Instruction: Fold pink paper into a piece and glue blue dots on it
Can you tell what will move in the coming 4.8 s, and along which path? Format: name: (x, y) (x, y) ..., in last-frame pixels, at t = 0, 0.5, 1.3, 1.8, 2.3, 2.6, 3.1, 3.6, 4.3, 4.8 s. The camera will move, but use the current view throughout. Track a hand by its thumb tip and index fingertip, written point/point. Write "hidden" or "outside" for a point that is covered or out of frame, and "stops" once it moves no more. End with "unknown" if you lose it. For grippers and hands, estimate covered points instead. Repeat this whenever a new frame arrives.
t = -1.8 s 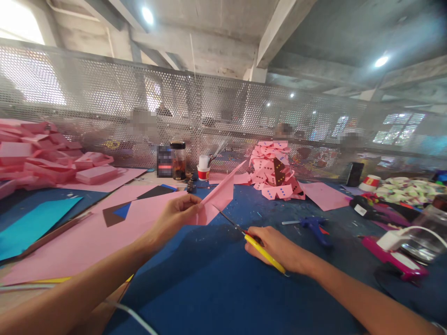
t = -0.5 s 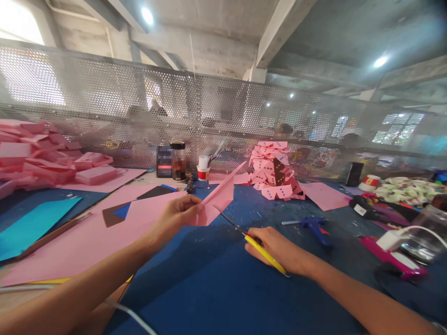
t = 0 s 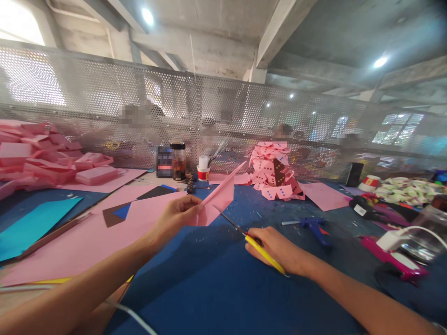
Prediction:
folded pink paper piece: (216, 201) (215, 199) (213, 199) (217, 222) (225, 243) (228, 253) (230, 254) (228, 253) (229, 252) (231, 257)
scissors with yellow and red handles: (251, 240) (250, 240) (245, 204) (236, 196) (240, 196) stops
left hand: (205, 205)/(204, 211) (203, 204)/(203, 208) (204, 204)/(200, 210) (207, 219)/(205, 224) (207, 237)/(211, 240) (210, 243)/(216, 247) (218, 243)/(221, 245) (212, 242)/(218, 245) (218, 242)/(218, 245) (221, 246)/(220, 248)
right hand: (248, 245)/(254, 252) (251, 249)/(258, 252) (242, 205)/(251, 204) (240, 193)/(241, 192) (255, 208)/(251, 211) (250, 233)/(250, 240) (251, 232)/(253, 239) (254, 229)/(252, 231) (248, 269)/(248, 256) (245, 272)/(246, 263)

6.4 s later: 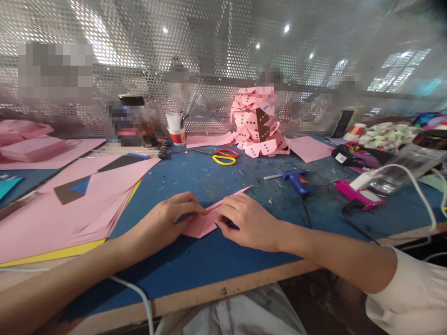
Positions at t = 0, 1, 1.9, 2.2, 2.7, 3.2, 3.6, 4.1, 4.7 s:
left hand: (194, 213)/(207, 216) (192, 217)/(204, 226) (194, 218)/(206, 226) (205, 215)/(211, 220) (204, 218)/(213, 221) (208, 218)/(213, 221) stops

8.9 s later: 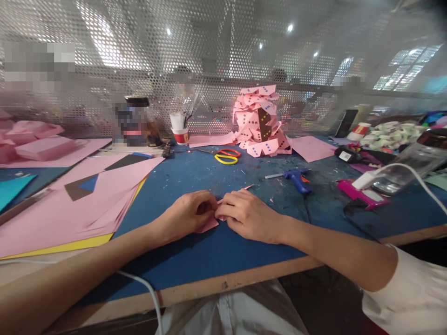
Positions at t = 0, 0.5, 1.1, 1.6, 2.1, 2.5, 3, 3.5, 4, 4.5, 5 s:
folded pink paper piece: (214, 221) (214, 221) (217, 215) (218, 215) (215, 220) (216, 216) (218, 215) (219, 214) (218, 216) (221, 211) (229, 219)
left hand: (215, 212)/(215, 213) (215, 212)/(215, 213) (215, 212)/(216, 213) (213, 212)/(215, 213) (215, 211)/(215, 212) (213, 212)/(215, 212) (212, 212)/(215, 212) (208, 213)/(215, 215) (216, 228)/(215, 221) (211, 217)/(209, 221) (211, 216)/(209, 219)
right hand: (226, 215)/(220, 219) (227, 216)/(220, 220) (232, 218)/(223, 224) (232, 215)/(224, 222) (231, 216)/(220, 220) (232, 217)/(223, 223) (233, 216)/(223, 222) (232, 203)/(223, 201) (233, 200)/(232, 204) (232, 203)/(234, 205) (233, 198)/(234, 202)

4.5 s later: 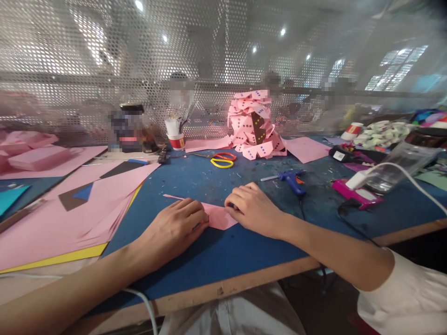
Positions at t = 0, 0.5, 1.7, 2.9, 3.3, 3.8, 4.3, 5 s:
folded pink paper piece: (217, 216) (225, 223) (226, 229) (226, 230) stops
right hand: (227, 207)/(230, 209) (228, 202)/(229, 206) (214, 220)/(215, 220) stops

